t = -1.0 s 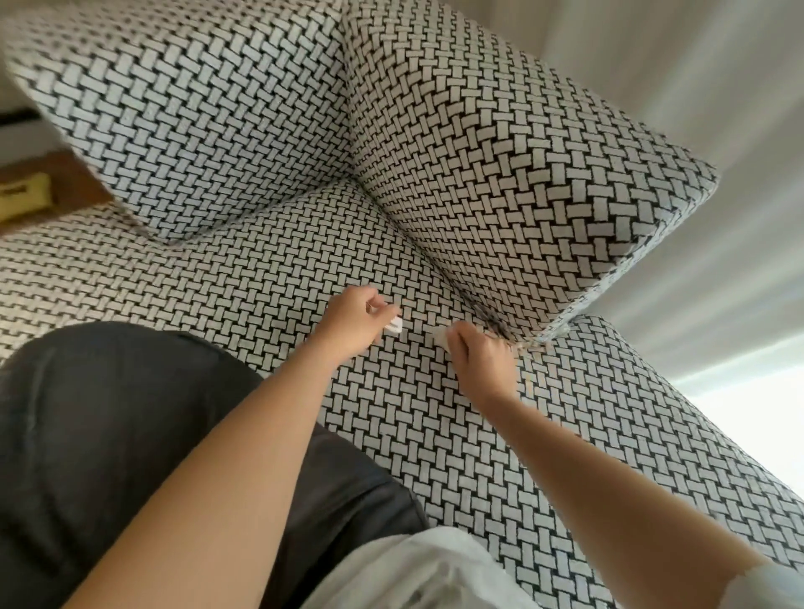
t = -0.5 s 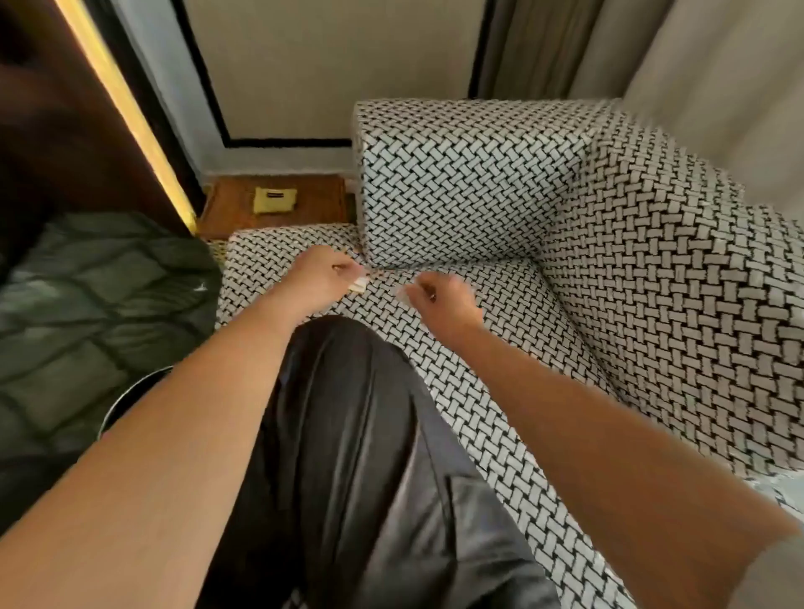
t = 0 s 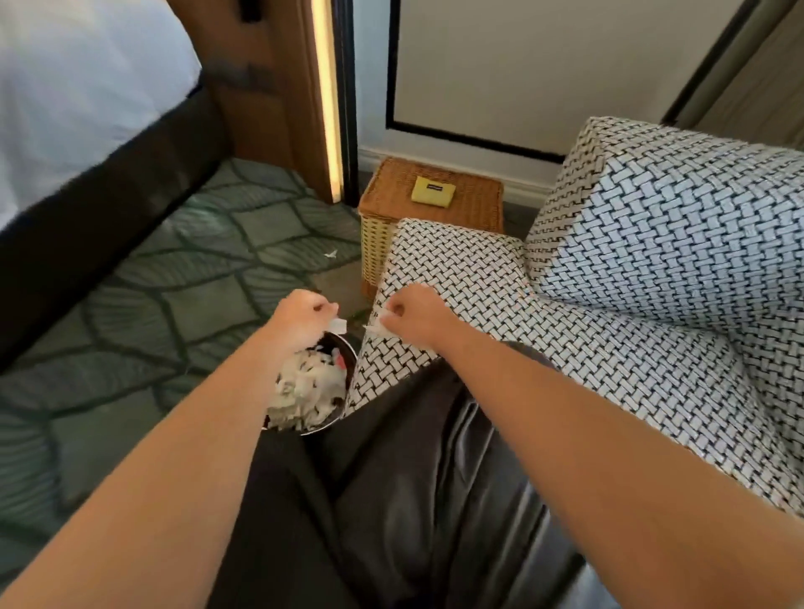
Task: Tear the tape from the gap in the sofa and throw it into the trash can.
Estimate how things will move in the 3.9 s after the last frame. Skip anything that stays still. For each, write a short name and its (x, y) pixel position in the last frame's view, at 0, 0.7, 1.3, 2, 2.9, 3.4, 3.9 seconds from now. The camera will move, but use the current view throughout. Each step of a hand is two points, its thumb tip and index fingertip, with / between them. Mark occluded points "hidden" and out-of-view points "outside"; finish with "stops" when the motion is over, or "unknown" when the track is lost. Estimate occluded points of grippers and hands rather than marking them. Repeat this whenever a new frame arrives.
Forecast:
left hand: (333, 302)/(334, 321) (303, 347)/(305, 358) (546, 304)/(535, 309) outside/(780, 508) outside outside outside
right hand: (386, 316)/(397, 330) (350, 336)/(349, 348) (554, 312)/(546, 318) outside outside outside outside

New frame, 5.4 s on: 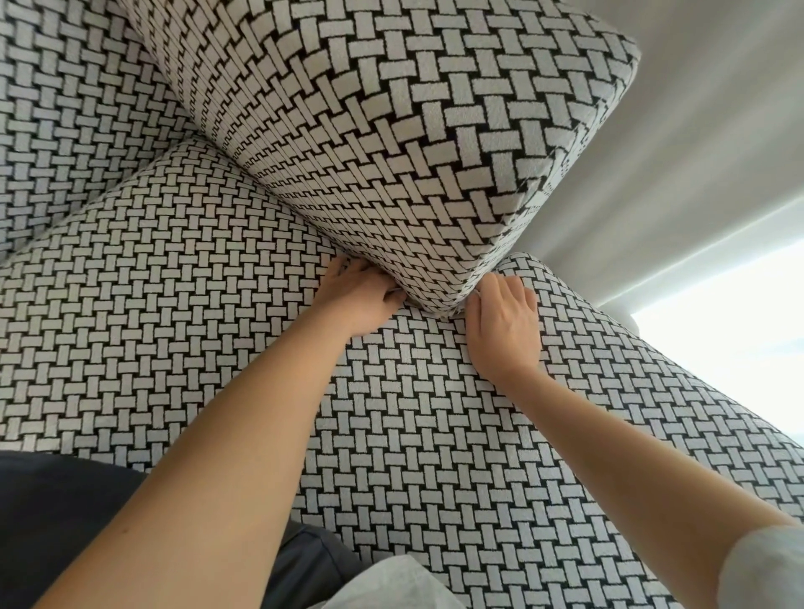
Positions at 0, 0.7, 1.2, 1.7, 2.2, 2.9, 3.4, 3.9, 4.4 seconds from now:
crumpled translucent tape strip: hidden hidden hidden hidden hidden (380, 322) (270, 320) outside outside
small translucent tape piece: hidden hidden hidden hidden hidden hidden (370, 339) outside outside
left hand: (406, 286)/(403, 274) (404, 281)/(401, 274) (395, 282)/(394, 295) (396, 284)/(395, 287) (394, 282)/(398, 288) (351, 319)/(359, 318) (238, 327)/(251, 338) outside outside
right hand: (479, 290)/(479, 304) (477, 289)/(479, 302) (477, 290)/(479, 302) (475, 289)/(476, 302) (477, 290)/(478, 303) (477, 292)/(475, 310) (381, 316)/(382, 334) outside outside

